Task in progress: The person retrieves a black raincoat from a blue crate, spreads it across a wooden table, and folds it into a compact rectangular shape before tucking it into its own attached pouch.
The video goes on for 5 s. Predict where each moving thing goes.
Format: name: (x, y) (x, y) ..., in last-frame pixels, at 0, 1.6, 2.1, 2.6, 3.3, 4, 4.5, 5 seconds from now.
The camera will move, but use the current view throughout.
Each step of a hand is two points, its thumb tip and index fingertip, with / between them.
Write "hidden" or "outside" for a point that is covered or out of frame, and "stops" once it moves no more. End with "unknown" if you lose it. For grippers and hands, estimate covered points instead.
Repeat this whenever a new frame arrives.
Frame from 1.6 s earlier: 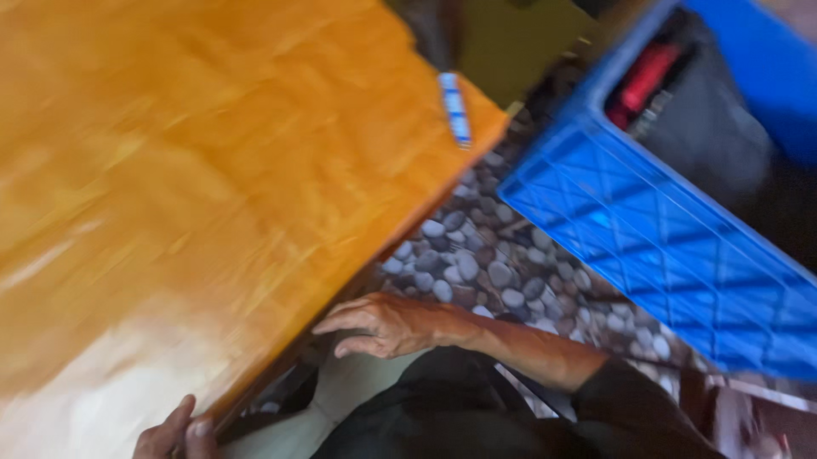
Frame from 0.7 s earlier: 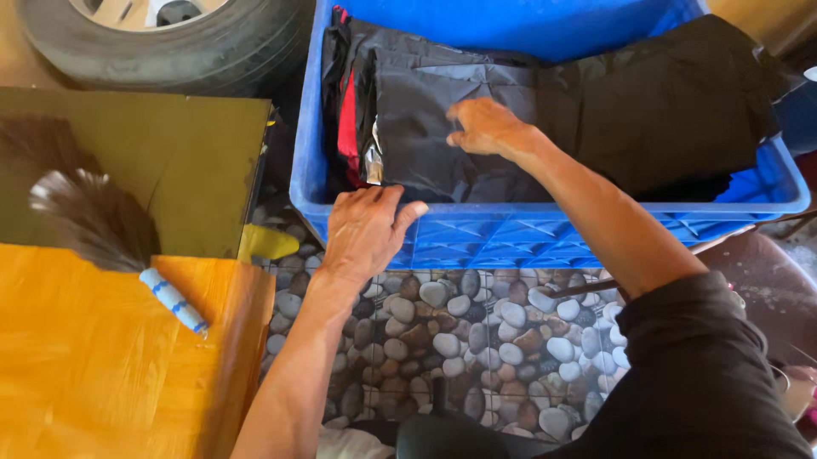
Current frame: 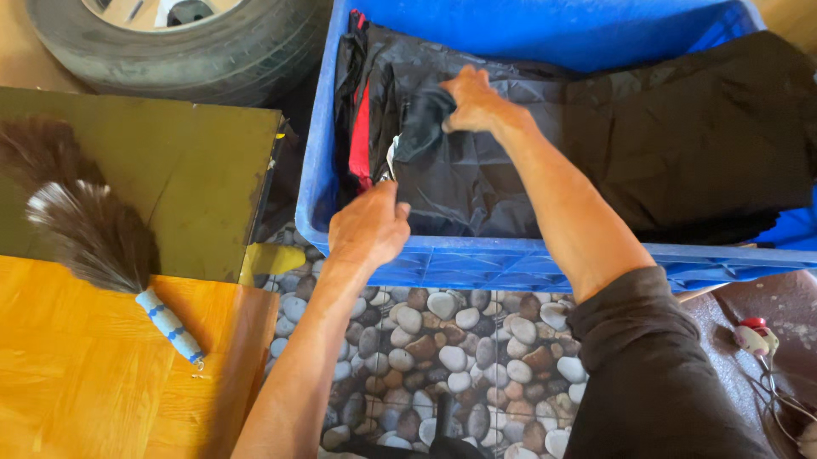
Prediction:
black raincoat with red trim: (581, 150) (543, 65) (126, 314) outside hidden hidden hidden hidden
left hand: (402, 209)/(394, 196) (316, 112)/(287, 85) unknown
right hand: (449, 138)/(439, 100) (413, 123)/(403, 110) (435, 137)/(431, 137) outside/(323, 422) outside outside outside outside

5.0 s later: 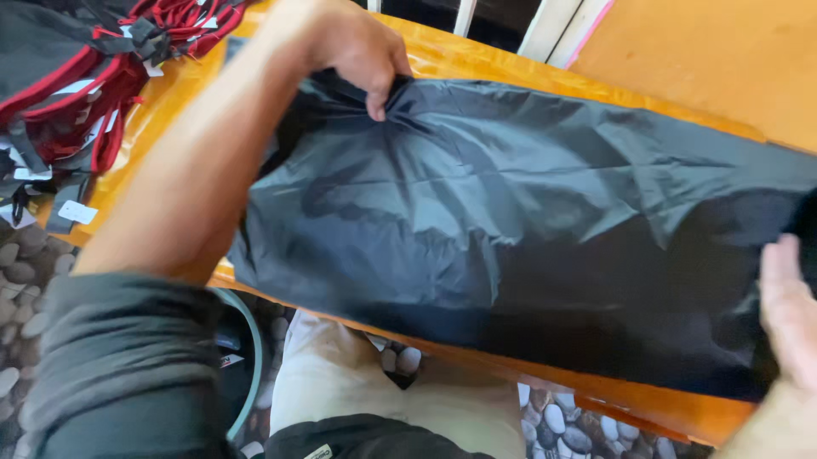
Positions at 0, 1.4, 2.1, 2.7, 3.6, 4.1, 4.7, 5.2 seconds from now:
black raincoat with red trim: (504, 223) (486, 223) (503, 236) (508, 237) (468, 233) (504, 230) (488, 223) (494, 231)
left hand: (378, 124)/(403, 115) (347, 175)/(341, 168) (327, 152)/(296, 149) (340, 126)/(336, 125) (346, 108)/(353, 106) (333, 84)/(330, 106) (338, 104)/(331, 119) (314, 147)/(305, 165)
right hand: (815, 279)/(792, 243) (560, 263)/(592, 231) (557, 268)/(591, 234) (557, 270)/(590, 236) (568, 228)/(596, 192) (568, 221)/(591, 195) stops

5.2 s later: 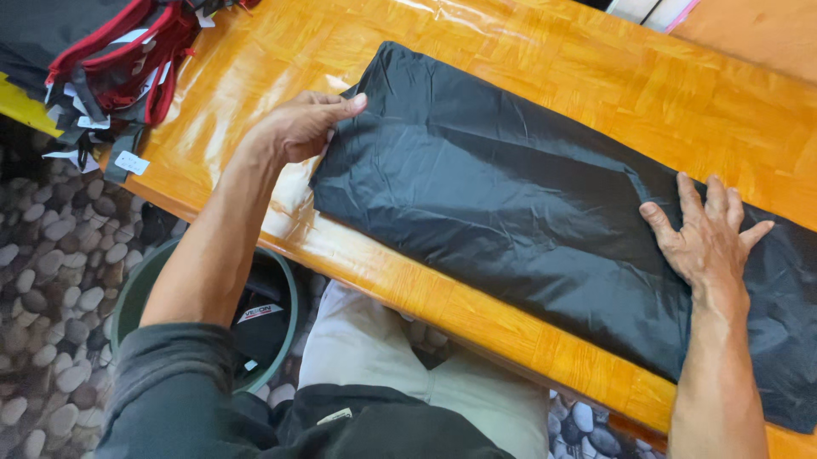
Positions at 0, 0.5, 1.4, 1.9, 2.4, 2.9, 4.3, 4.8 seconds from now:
black raincoat with red trim: (555, 219) (557, 225) (557, 233) (560, 223) (562, 221) (546, 223) (575, 238) (570, 230)
left hand: (364, 111)/(353, 129) (346, 199)/(319, 184) (338, 161)/(321, 170) (334, 135)/(332, 144) (357, 132)/(349, 148) (342, 141)/(321, 155) (357, 127)/(357, 141) (371, 77)/(370, 105)
right hand: (647, 214)/(681, 186) (647, 215)/(683, 186) (647, 213)/(682, 185) (645, 213)/(678, 186) (681, 226)/(712, 202) (685, 286)/(742, 253) (728, 341)/(792, 333) (731, 343)/(795, 334)

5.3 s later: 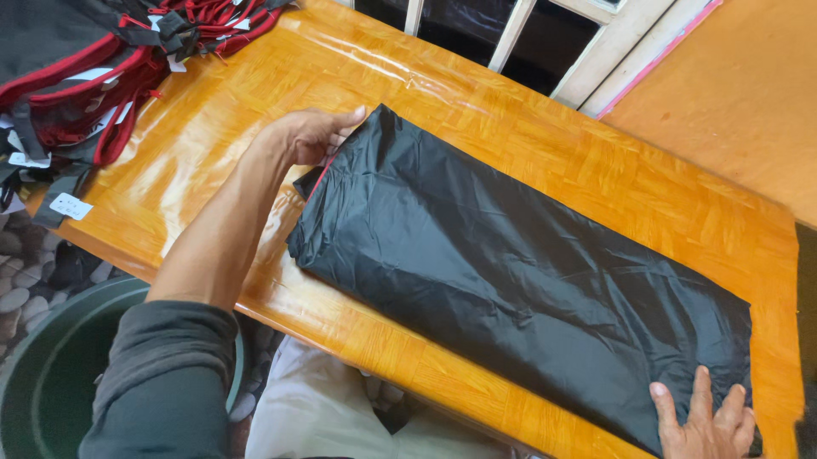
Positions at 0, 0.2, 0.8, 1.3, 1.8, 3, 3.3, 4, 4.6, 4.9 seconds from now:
left hand: (366, 119)/(359, 149) (374, 126)/(376, 137) (398, 117)/(383, 119) (395, 113)/(387, 127) (384, 124)/(364, 104) (308, 213)/(289, 211) (302, 219)/(303, 206) (268, 232)/(260, 229) (280, 235)/(271, 232) (296, 223)/(270, 202)

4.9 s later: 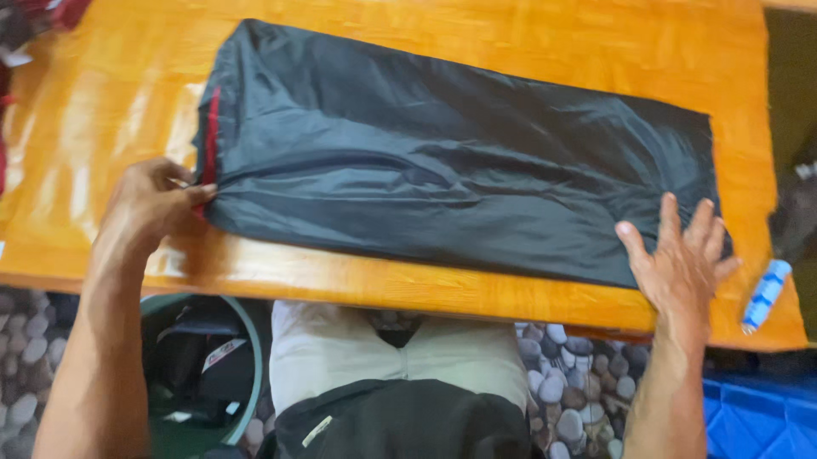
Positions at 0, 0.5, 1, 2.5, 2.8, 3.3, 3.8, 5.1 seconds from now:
black raincoat with red trim: (453, 159) (443, 172) (462, 144) (453, 201) (443, 142) (393, 136) (399, 175) (416, 173)
left hand: (213, 198)/(176, 187) (396, 219)/(378, 151) (406, 206)/(383, 124) (313, 120)/(316, 105) (280, 50)/(276, 19) (225, 186)/(234, 176) (295, 277)/(251, 228) (231, 190)/(230, 202)
right hand: (626, 237)/(672, 209) (626, 237)/(674, 206) (454, 214)/(482, 151) (629, 147)/(620, 138) (678, 87)/(670, 72) (699, 222)/(676, 218) (563, 287)/(578, 218) (442, 231)/(419, 223)

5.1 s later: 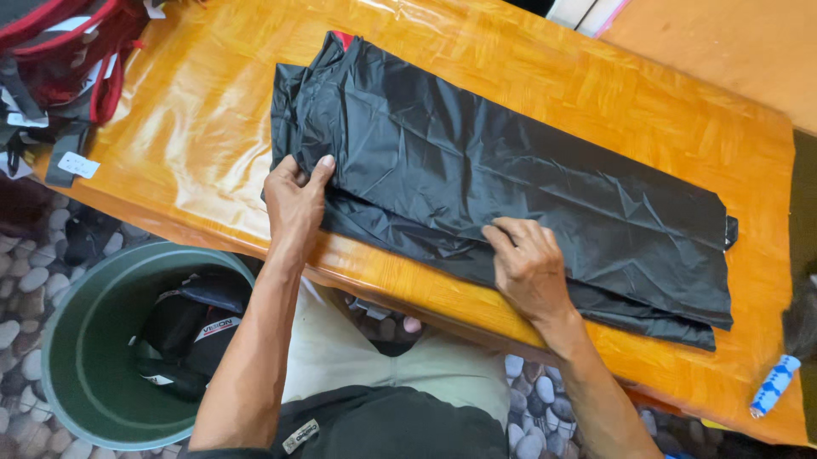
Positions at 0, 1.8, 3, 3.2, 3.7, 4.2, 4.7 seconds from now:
black raincoat with red trim: (498, 198) (477, 194) (491, 206) (487, 214) (491, 218) (488, 220) (497, 219)
left hand: (326, 167)/(321, 177) (302, 171)/(260, 185) (344, 204)/(336, 180) (329, 183)/(318, 189) (307, 206)/(294, 206) (284, 200)/(286, 192) (275, 185)/(275, 178)
right hand: (505, 255)/(488, 242) (620, 341)/(630, 328) (421, 238)/(434, 187) (421, 259)/(438, 199) stops

